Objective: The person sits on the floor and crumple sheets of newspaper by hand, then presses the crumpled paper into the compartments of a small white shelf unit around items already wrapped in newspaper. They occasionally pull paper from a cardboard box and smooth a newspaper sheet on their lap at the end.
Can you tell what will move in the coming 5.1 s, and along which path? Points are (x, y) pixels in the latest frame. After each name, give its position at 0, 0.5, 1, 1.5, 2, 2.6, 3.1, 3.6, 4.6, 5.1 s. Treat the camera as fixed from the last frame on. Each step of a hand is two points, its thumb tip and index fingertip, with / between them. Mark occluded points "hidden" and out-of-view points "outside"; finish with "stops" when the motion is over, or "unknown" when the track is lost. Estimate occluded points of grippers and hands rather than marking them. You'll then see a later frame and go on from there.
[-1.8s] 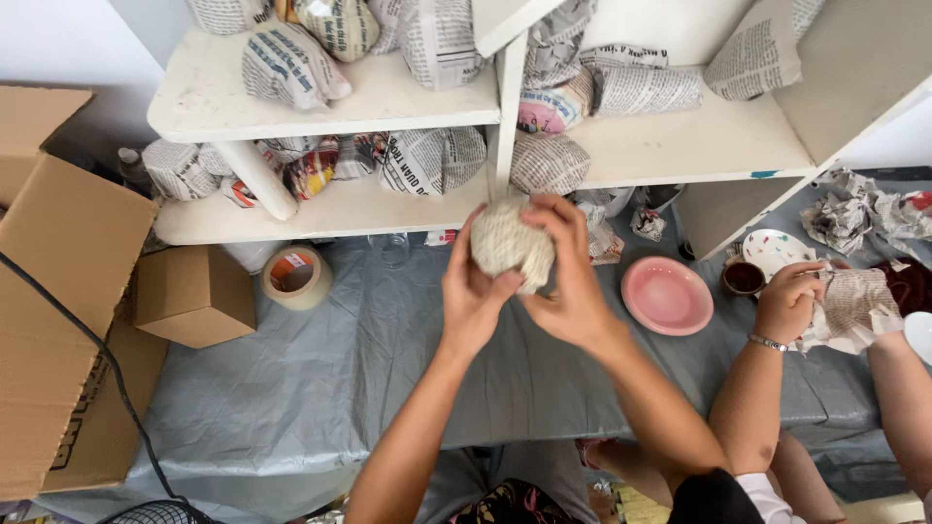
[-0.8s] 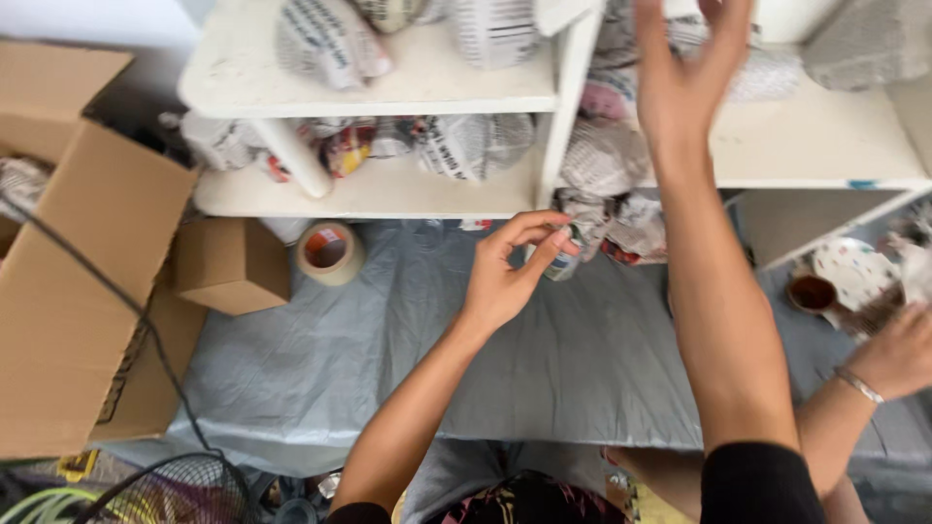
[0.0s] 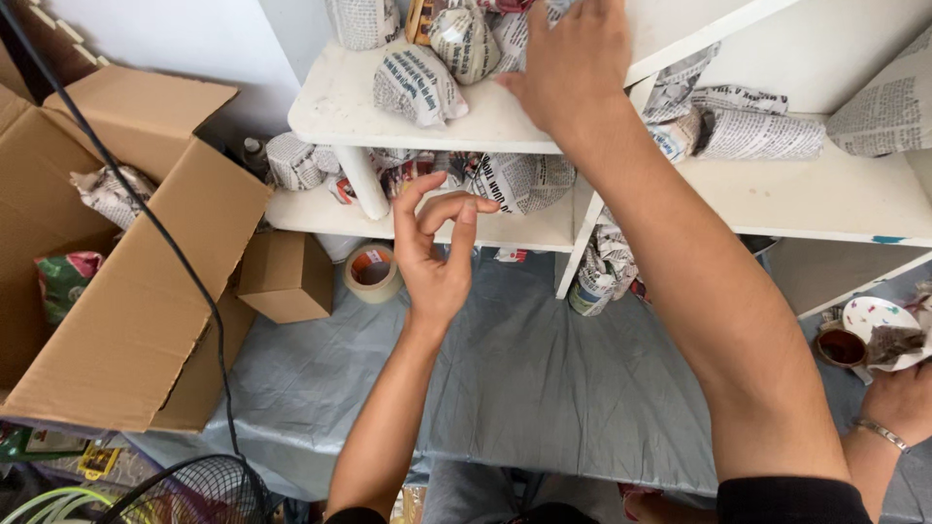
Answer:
round grey newspaper bundle: (561, 29) (511, 113) (759, 159) (661, 183) stops
small yellowish newspaper bundle: (465, 42) (465, 42) (465, 42) (465, 42) (465, 42) (465, 42) (465, 42) (465, 42) (578, 271) (749, 172)
left hand: (470, 208)/(443, 176) (503, 253)/(465, 210) (576, 267)/(573, 225) (612, 279)/(609, 249) (561, 367)/(551, 324) (503, 355)/(500, 317) (456, 328)/(458, 310) (446, 325)/(447, 313) (506, 360)/(511, 349) (556, 379)/(559, 372)
right hand: (500, 72)/outside (500, 138)/(532, 66) (739, 152)/(795, 128) (648, 200)/(698, 132) (585, 370)/(598, 348) (536, 370)/(551, 361) (478, 297)/(496, 290) (441, 20)/(454, 1) (591, 272)/(630, 221) (721, 167)/(764, 147)

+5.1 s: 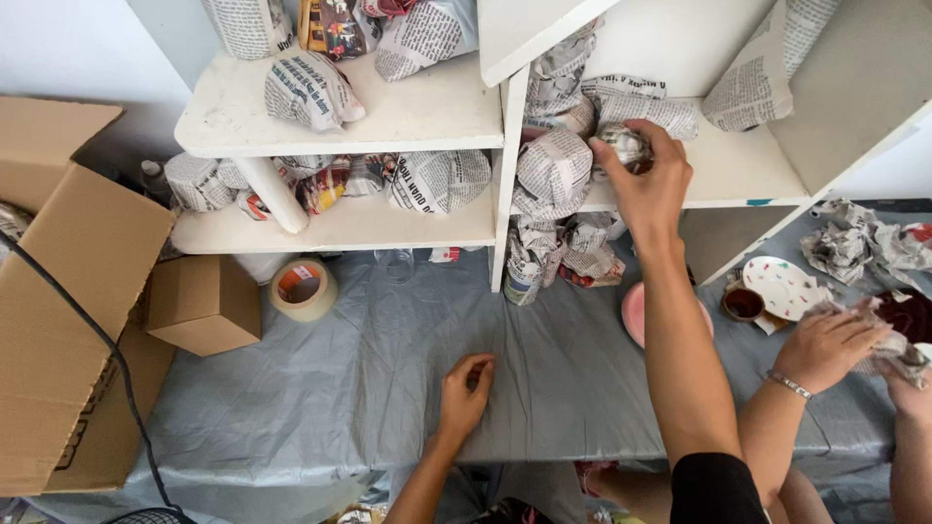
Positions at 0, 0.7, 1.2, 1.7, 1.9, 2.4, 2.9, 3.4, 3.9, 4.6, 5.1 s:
small yellowish newspaper bundle: (622, 147) (604, 154) stops
newspaper bundle with blue headline: (310, 92) (310, 92) (310, 92) (330, 163) (485, 201) (561, 122) stops
red-printed and grey newspaper bundle: (422, 29) (422, 29) (422, 29) (422, 29) (422, 29) (422, 29) (422, 29) (422, 29) (422, 29) outside outside
left hand: (489, 364)/(492, 358) (490, 361)/(492, 353) (476, 354)/(482, 346) (473, 357)/(481, 350) (475, 358)/(482, 351) (477, 356)/(483, 349) (477, 354)/(483, 348) (478, 353)/(483, 346) (328, 62)/(311, 19) (329, 69)/(312, 23) (280, 48)/(286, 27)
right hand: (599, 145)/(632, 125) (573, 186)/(588, 165) (360, 184)/(369, 147) (335, 204)/(335, 143) (480, 236)/(506, 180) (542, 139)/(565, 96) (536, 127)/(563, 96) (507, 174)/(526, 145) (405, 59)/outside (419, 12)/outside (413, 11)/outside

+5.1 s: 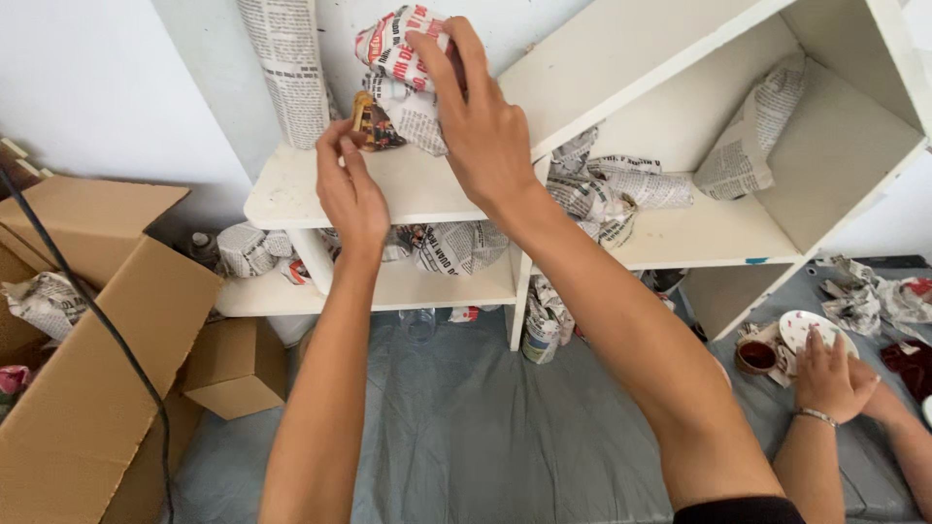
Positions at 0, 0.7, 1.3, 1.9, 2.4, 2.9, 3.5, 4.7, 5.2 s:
red-printed and grey newspaper bundle: (411, 76) (660, 154) (644, 156) (633, 164) stops
orange and black printed bundle: (374, 124) (374, 124) (374, 124) (374, 124) (374, 124) (374, 124) (377, 111) (647, 114) (625, 129)
left hand: (347, 139)/(352, 123) (609, 235)/(620, 193) (606, 231)/(617, 184) (618, 255)/(628, 196) (437, 287)/(427, 262) (354, 166)/(323, 133) (349, 126)/(288, 78) (602, 322)/(613, 313) (447, 301)/(445, 281)
right hand: (457, 110)/(431, 50) (681, 173)/(677, 132) (653, 196)/(683, 120) (657, 209)/(670, 181) (454, 303)/(459, 262) (395, 181)/(396, 152) (368, 152)/(386, 88) (618, 129)/(679, 86) (596, 218)/(608, 207)

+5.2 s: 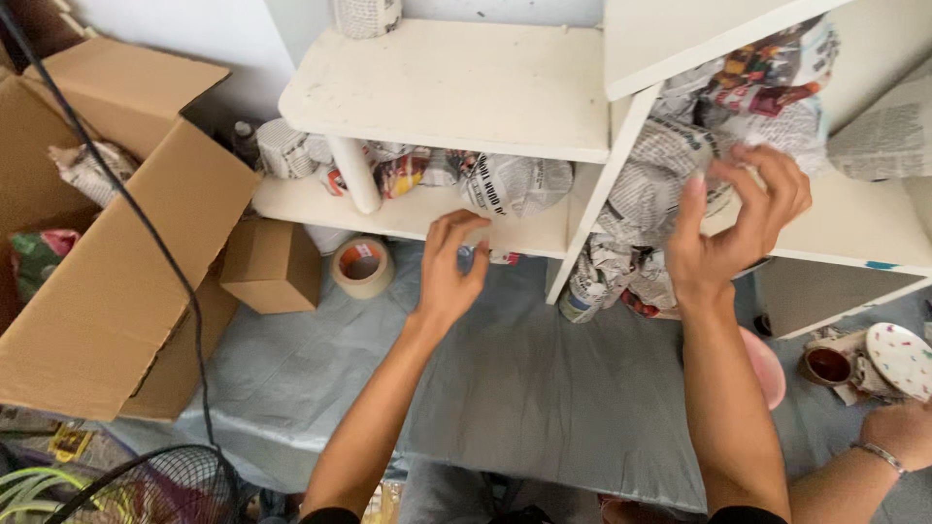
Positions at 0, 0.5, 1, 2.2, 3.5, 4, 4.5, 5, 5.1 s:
rounded fine-print newspaper bundle: hidden hidden (424, 152) (700, 105) stops
narrow red and white paper bundle: (461, 159) (461, 159) (461, 159) (461, 159) (478, 201) (496, 340) (518, 383) (530, 380) (528, 379)
left hand: (483, 247)/(484, 224) (415, 195)/(384, 159) (427, 198)/(372, 158) (551, 280)/(549, 245) (446, 253)/(461, 231) (489, 341)/(484, 330) (499, 373)/(517, 363) (509, 379)/(520, 359) (500, 374)/(525, 361)
right hand: (691, 182)/(714, 169) (421, 170)/(444, 144) (397, 146)/(422, 119) (666, 179)/(696, 161) (480, 238)/(498, 208) (510, 384)/(517, 373) (511, 436)/(537, 424) (530, 437)/(538, 429) (529, 436)/(537, 430)

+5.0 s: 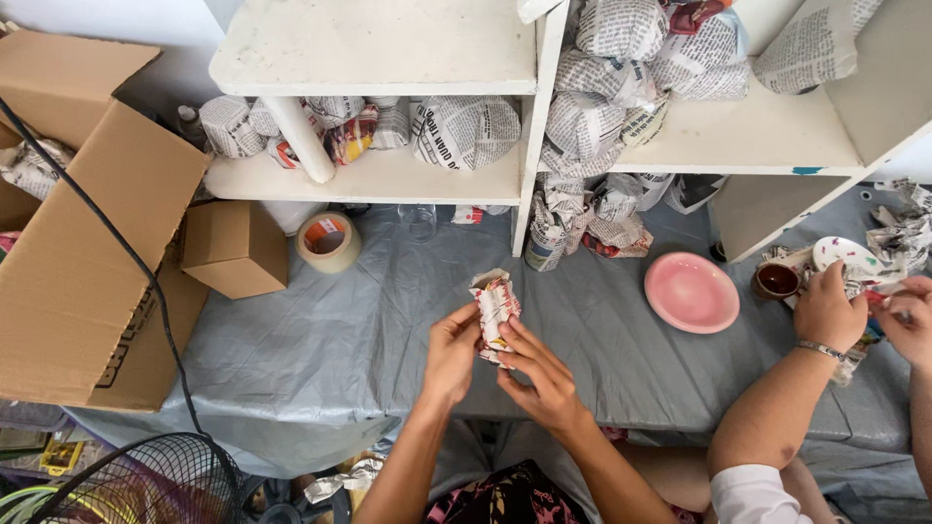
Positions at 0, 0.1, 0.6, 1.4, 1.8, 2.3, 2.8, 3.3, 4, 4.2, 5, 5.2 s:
narrow red and white paper bundle: (497, 313) (494, 310) (500, 312) (574, 264) (784, 1) (757, 3) stops
cup-shaped newspaper bundle: hidden hidden hidden hidden hidden hidden hidden hidden (506, 300) (515, 305) (766, 104) (768, 102)
left hand: (479, 318)/(488, 298) (468, 311)/(491, 297) (498, 292)/(510, 296) (523, 255)/(557, 244) (553, 328)/(556, 305) (515, 312)/(512, 295) (450, 286)/(450, 280) (447, 286)/(449, 283) (518, 334)/(489, 278) (531, 337)/(511, 281) (531, 339)/(521, 307) (525, 336)/(522, 308)
right hand: (500, 363)/(505, 352) (500, 362)/(504, 353) (498, 367)/(519, 335) (586, 309)/(620, 276) (772, 0)/outside (763, 13)/outside (403, 152)/(400, 123) (388, 93)/(394, 79) (539, 326)/(540, 306) (529, 352)/(559, 295) (713, 129)/(827, 81) (700, 134)/(796, 96)

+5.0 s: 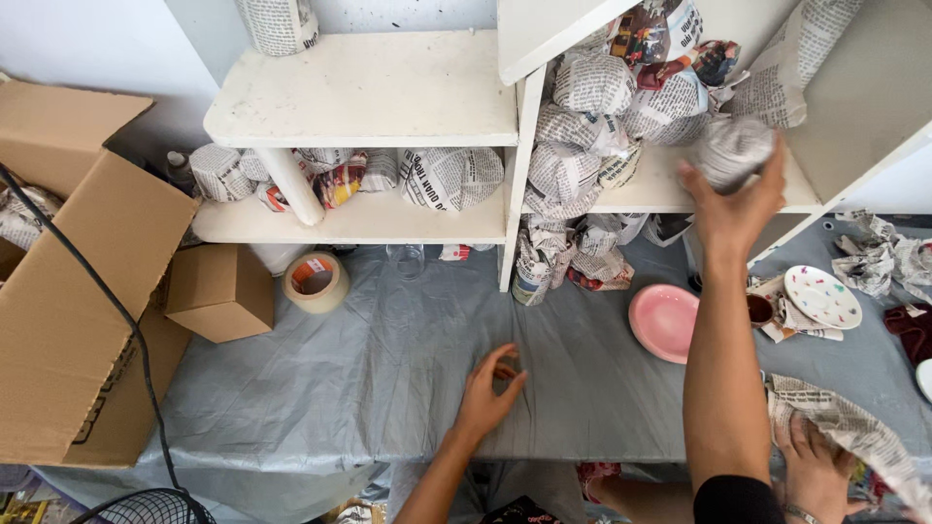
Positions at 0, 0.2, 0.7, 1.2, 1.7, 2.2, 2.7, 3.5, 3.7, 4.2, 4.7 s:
cup-shaped newspaper bundle: (730, 151) (731, 150) (788, 140) stops
grey-white newspaper bundle: hidden hidden hidden hidden hidden hidden hidden (530, 280) (638, 244) (672, 162) (672, 162)
red and yellow printed bundle: (339, 182) (339, 182) (339, 182) (339, 182) (339, 182) (339, 182) (350, 162) (505, 319) (533, 317) (527, 310) (571, 312)
left hand: (522, 376)/(511, 344) (516, 373)/(512, 345) (512, 367)/(508, 345) (434, 324)/(432, 315) (353, 225)/(333, 205) (361, 228)/(339, 214) (358, 224)/(337, 213) (484, 293)/(512, 283) (498, 295)/(542, 292) (487, 290)/(531, 282) (536, 284)/(569, 280)
right hand: (684, 173)/(782, 131) (672, 178)/(756, 145) (694, 162)/(745, 136) (468, 359)/(467, 342) (373, 211)/(356, 168) (361, 187)/(314, 140) (376, 170)/(379, 120) (520, 325)/(537, 294) (605, 269)/(665, 243) (647, 209)/(701, 174) (592, 322)/(574, 316)

